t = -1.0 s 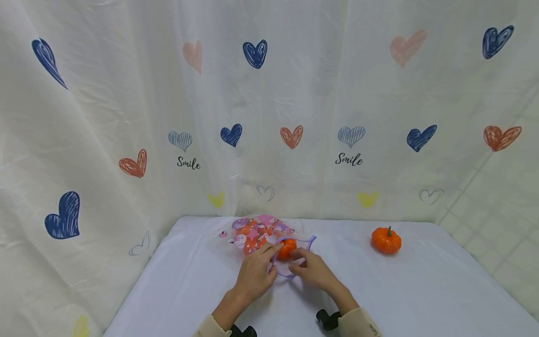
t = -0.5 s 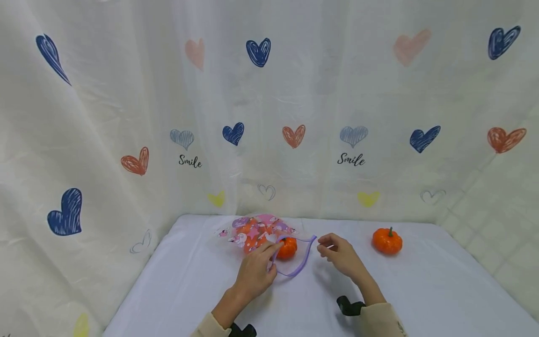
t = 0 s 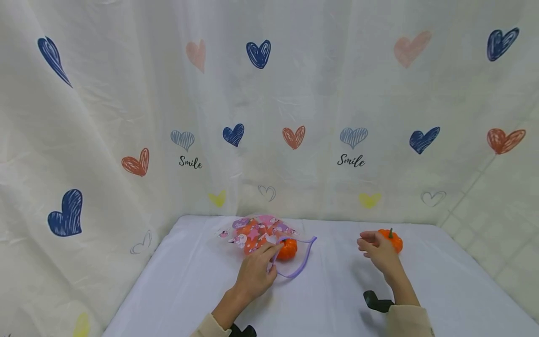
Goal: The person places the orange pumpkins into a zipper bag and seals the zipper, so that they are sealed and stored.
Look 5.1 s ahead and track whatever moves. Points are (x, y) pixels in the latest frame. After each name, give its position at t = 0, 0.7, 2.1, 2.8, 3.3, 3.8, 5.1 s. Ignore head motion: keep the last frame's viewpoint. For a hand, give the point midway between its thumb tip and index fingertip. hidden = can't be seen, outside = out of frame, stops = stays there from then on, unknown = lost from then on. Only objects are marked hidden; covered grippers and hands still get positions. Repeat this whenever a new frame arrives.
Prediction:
small orange pumpkin: (389, 242) (386, 241) (387, 243) (387, 242) (386, 243) (367, 241) (325, 251)
right hand: (367, 238) (400, 241) (406, 246) (401, 244) (400, 245) (381, 242) (335, 252)

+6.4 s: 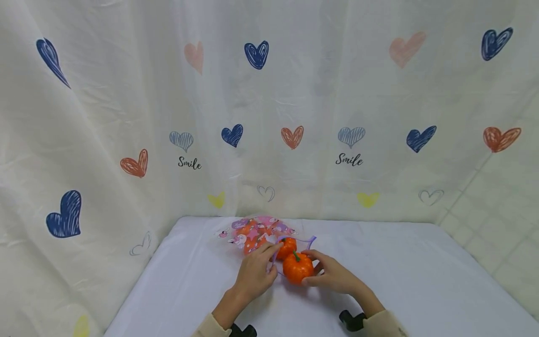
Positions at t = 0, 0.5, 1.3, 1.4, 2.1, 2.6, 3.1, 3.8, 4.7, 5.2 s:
small orange pumpkin: (298, 269) (290, 266) (285, 261) (283, 261) (280, 259) (285, 255) stops
left hand: (287, 257) (289, 257) (290, 258) (290, 259) (292, 260) (292, 261) (296, 271) (301, 287) (295, 280) (294, 279)
right hand: (308, 268) (300, 266) (294, 262) (295, 264) (292, 265) (302, 257) (313, 244) (322, 242) (312, 253) (300, 281)

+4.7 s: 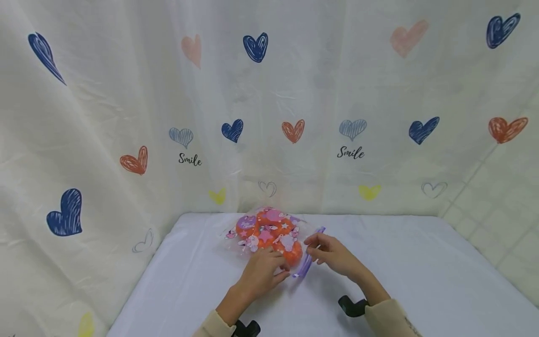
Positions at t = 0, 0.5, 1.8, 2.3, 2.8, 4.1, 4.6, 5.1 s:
left hand: (297, 275) (296, 274) (297, 268) (297, 267) (298, 266) (299, 265) (295, 261) (294, 261)
right hand: (314, 248) (302, 276) (302, 270) (301, 271) (301, 271) (305, 270) (314, 267) (316, 265)

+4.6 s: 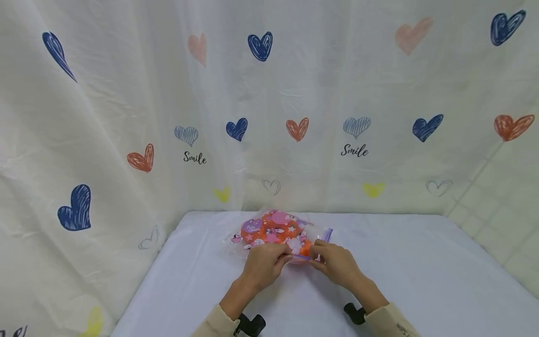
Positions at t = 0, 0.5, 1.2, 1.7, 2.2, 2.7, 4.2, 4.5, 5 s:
small orange pumpkin: (299, 247) (300, 246) (303, 244) (303, 243) (305, 243) stops
left hand: (300, 258) (299, 259) (299, 256) (298, 255) (301, 256) (300, 256) (302, 257) (303, 256) (311, 263)
right hand: (319, 265) (321, 263) (324, 258) (324, 254) (327, 253) (329, 253) (332, 248) stops

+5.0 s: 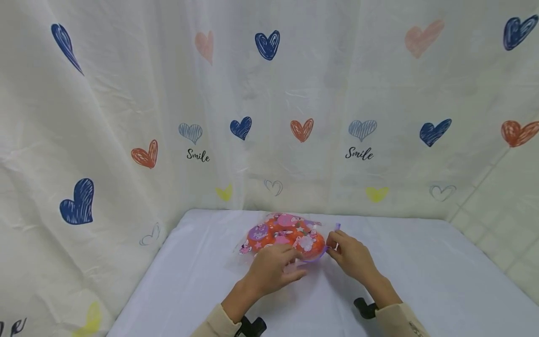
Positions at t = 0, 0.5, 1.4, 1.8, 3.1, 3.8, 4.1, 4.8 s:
patterned clear zipper bag with purple seal: (286, 237) (286, 237) (288, 237) (288, 237) (294, 239) (299, 240) (300, 240) (302, 248)
small orange pumpkin: (310, 245) (309, 245) (310, 246) (311, 245) (316, 247) (320, 249) (320, 250) (323, 262)
left hand: (312, 266) (311, 264) (311, 267) (311, 267) (311, 266) (312, 268) (312, 270) (326, 287)
right hand: (335, 251) (333, 251) (338, 252) (339, 251) (353, 245) (368, 245) (367, 246) (365, 251)

